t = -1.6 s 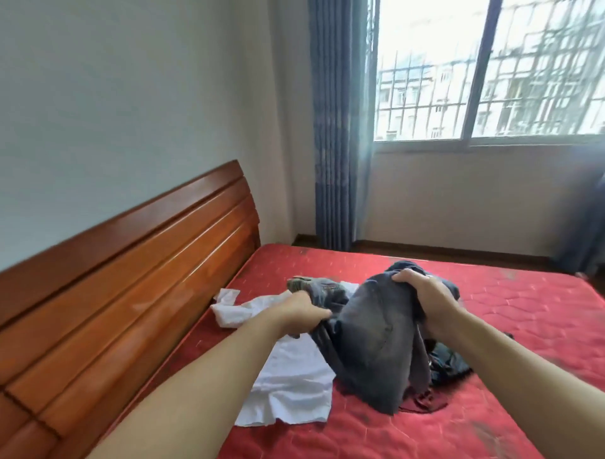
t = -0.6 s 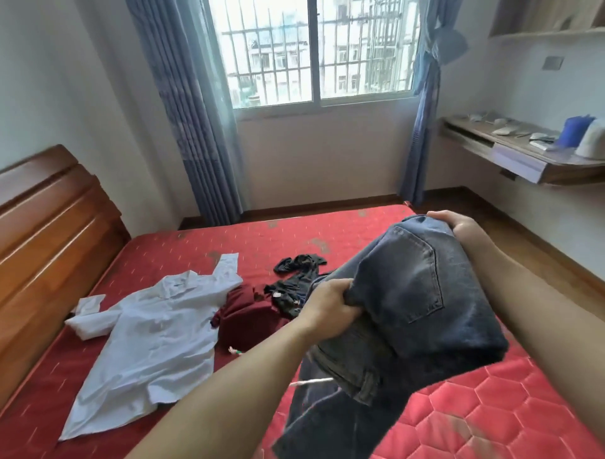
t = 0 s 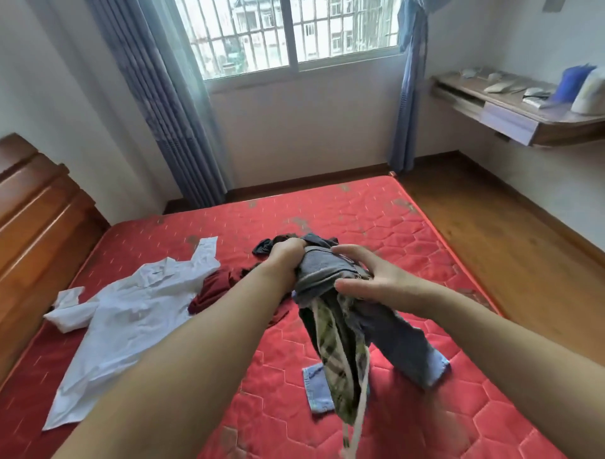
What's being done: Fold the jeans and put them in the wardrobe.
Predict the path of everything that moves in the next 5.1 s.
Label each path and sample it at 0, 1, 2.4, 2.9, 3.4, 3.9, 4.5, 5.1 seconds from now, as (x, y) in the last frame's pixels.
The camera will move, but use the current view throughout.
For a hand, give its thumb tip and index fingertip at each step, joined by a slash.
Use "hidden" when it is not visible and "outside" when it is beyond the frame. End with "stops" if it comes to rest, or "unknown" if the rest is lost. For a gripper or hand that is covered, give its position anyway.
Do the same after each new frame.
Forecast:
blue jeans: (342, 317) (325, 258) (364, 227) (360, 232) (364, 201) (353, 235) (369, 222) (371, 228)
left hand: (308, 249)/(314, 254) (320, 233)/(313, 242) (371, 254)/(368, 249) (320, 266)/(317, 251) (323, 191)/(322, 197) (336, 140)/(343, 142) (367, 182)/(371, 157) (358, 162)/(359, 155)
right hand: (334, 287)/(325, 254) (353, 150)/(345, 144) (377, 130)/(369, 129) (392, 105)/(394, 127) (414, 119)/(399, 111) (381, 183)/(386, 168) (361, 120)/(360, 120) (402, 189)/(402, 195)

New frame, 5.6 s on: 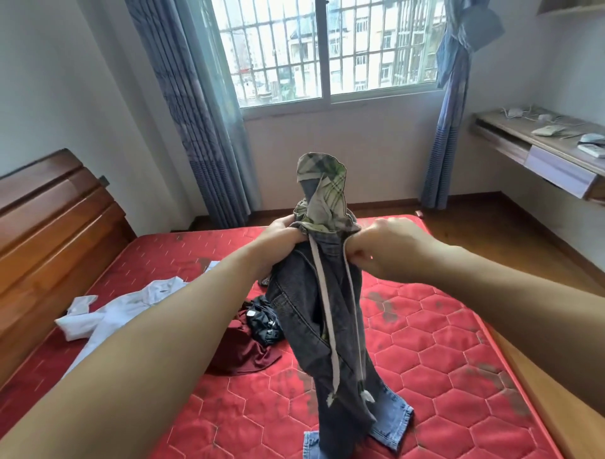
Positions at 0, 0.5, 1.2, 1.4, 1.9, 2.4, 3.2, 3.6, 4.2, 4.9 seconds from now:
blue jeans: (323, 303) (303, 309) (331, 274) (329, 270) (325, 241) (318, 233) (332, 208) (330, 214) (350, 227) (351, 112)
left hand: (316, 236)/(324, 224) (303, 243)/(321, 228) (260, 230)/(241, 230) (271, 220)/(249, 237) (258, 164)/(244, 177) (269, 142)/(271, 152) (322, 99)/(321, 89) (289, 106)/(299, 93) (301, 151)/(305, 156) (307, 32)/(316, 11)
right hand: (355, 252)/(354, 255) (354, 209)/(314, 199) (418, 186)/(439, 185) (400, 184)/(434, 182) (402, 145)/(421, 150) (341, 118)/(342, 120) (302, 28)/(310, 57) (363, 99)/(348, 105) (353, 145)/(358, 151) (390, 2)/(388, 7)

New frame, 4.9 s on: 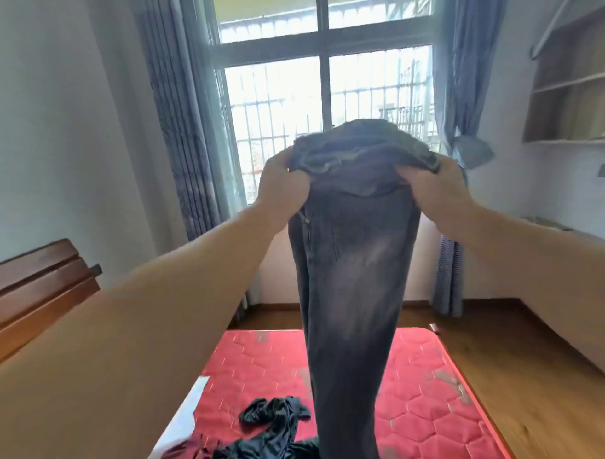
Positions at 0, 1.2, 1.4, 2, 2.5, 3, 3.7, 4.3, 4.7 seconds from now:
blue jeans: (354, 270) outside outside outside outside outside outside outside outside
left hand: (304, 182)/(315, 166) outside outside outside outside outside outside outside outside
right hand: (396, 164)/(395, 170) outside unknown

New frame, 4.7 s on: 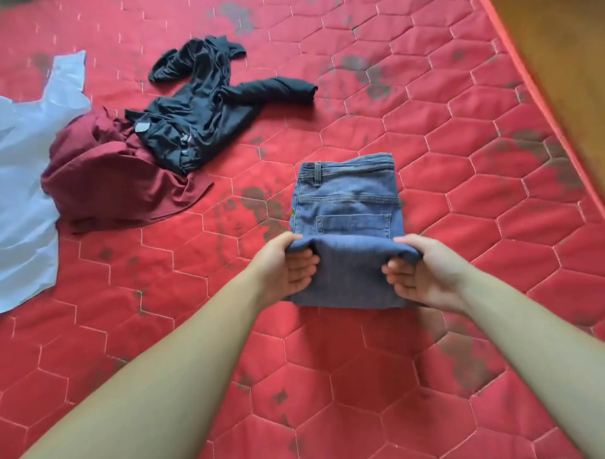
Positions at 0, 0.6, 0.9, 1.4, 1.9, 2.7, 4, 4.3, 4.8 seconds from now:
blue jeans: (348, 237) (354, 213) (351, 214) (350, 212) (349, 235) (316, 343) hidden hidden hidden
left hand: (307, 241)/(310, 259) (337, 202)/(324, 178) (338, 204)/(330, 176) (340, 202)/(331, 172) (327, 241)/(294, 237) (283, 356)/(290, 361) unknown
right hand: (390, 243)/(390, 267) (364, 196)/(373, 170) (355, 204)/(361, 178) (354, 203)/(364, 177) (369, 243)/(393, 236) (340, 336)/(334, 331) unknown

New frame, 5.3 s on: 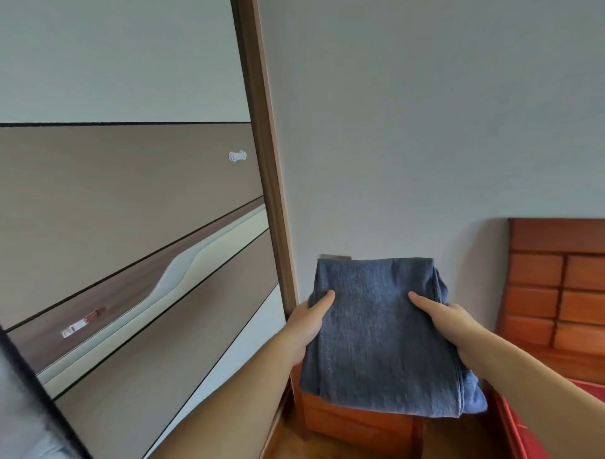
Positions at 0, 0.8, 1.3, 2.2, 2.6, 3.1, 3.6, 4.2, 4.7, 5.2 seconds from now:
blue jeans: (386, 336) (320, 210) (321, 193) (313, 196) (308, 201) (293, 213) (272, 219) (251, 234) (230, 229) (239, 224)
wardrobe sliding door: (142, 256) (142, 256) (174, 218) (172, 219) (168, 222) (136, 234) (82, 252) outside outside outside
left hand: (336, 289)/(333, 299) (303, 217)/(303, 228) (278, 212)/(276, 212) (273, 220)/(268, 216) (268, 225)/(262, 220) (249, 244)/(239, 238) (225, 264)/(214, 259) (190, 293)/(177, 285) (184, 251)/(195, 264) (209, 229)/(214, 236)
right hand: (405, 291)/(411, 309) (336, 205)/(337, 214) (325, 197)/(325, 203) (314, 203)/(313, 209) (309, 207)/(309, 212) (297, 216)/(297, 222) (273, 219)/(274, 225) (248, 231)/(250, 234) (228, 216)/(228, 223) (233, 222)/(234, 231)

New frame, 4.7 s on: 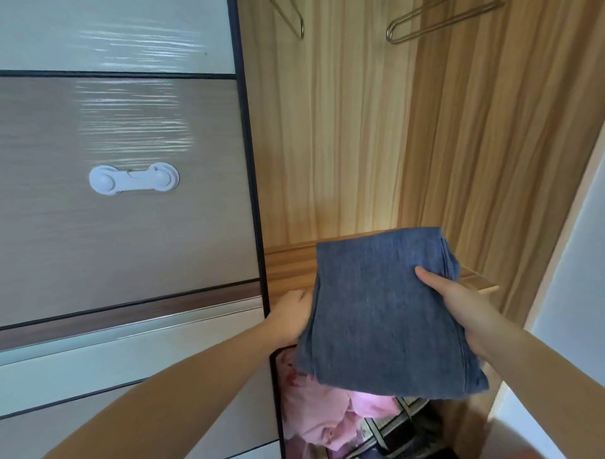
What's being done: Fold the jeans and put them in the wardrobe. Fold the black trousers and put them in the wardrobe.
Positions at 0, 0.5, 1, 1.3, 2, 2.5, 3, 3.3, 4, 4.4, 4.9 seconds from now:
blue jeans: (386, 314) (429, 285) (383, 250) (360, 265) (339, 236) (349, 246) (349, 246) hidden hidden hidden hidden
left hand: (320, 288)/(323, 316) (381, 262)/(385, 274) (344, 247)/(326, 243) (368, 297)/(350, 273) (345, 260)/(330, 246) (420, 275)/(418, 263) outside outside unknown
right hand: (410, 268)/(408, 274) (428, 263)/(425, 274) (388, 234)/(395, 229) (365, 283)/(370, 266) (361, 254)/(366, 244) (463, 269)/(469, 257) outside unknown

